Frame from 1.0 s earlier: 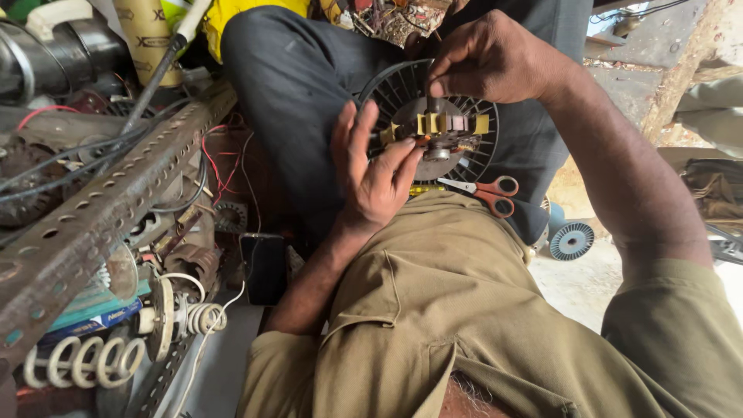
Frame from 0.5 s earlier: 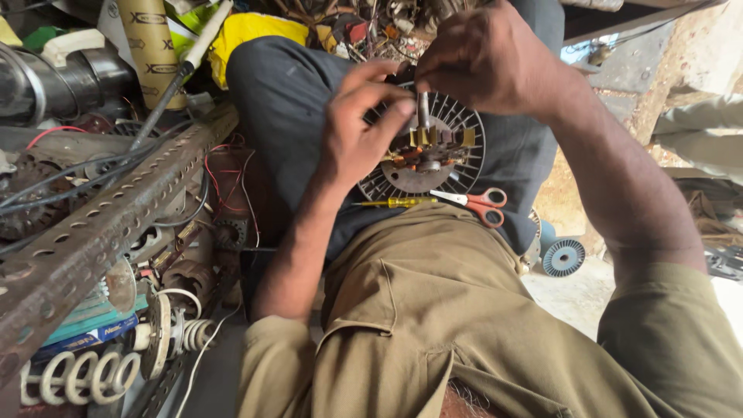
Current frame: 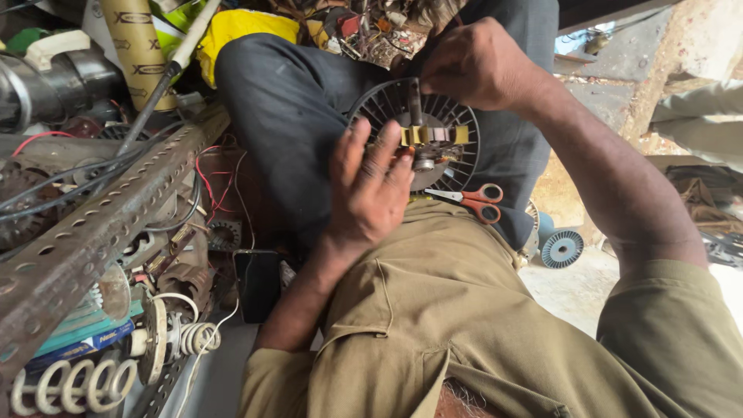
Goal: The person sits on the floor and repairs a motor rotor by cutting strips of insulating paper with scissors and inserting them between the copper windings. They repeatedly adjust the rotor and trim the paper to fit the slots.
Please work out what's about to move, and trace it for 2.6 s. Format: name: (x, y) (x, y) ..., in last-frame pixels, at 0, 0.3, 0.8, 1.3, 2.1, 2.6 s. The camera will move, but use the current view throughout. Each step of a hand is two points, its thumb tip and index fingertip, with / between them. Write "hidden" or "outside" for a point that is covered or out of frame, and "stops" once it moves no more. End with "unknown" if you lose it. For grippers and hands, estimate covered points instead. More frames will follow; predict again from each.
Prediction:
motor rotor with metal shaft and yellow paper inserts: (423, 136) (410, 151) (427, 137) (426, 135) (428, 124) (402, 132)
left hand: (411, 165)/(406, 153) (434, 113)/(416, 107) (413, 164)/(413, 161) (414, 157)/(416, 147) (409, 135)/(411, 129) (388, 127)/(390, 120)
right hand: (429, 86)/(427, 82) (467, 100)/(464, 96) (430, 109)/(427, 103) (438, 184)/(435, 182) (443, 146)/(451, 127) (412, 142)/(422, 128)

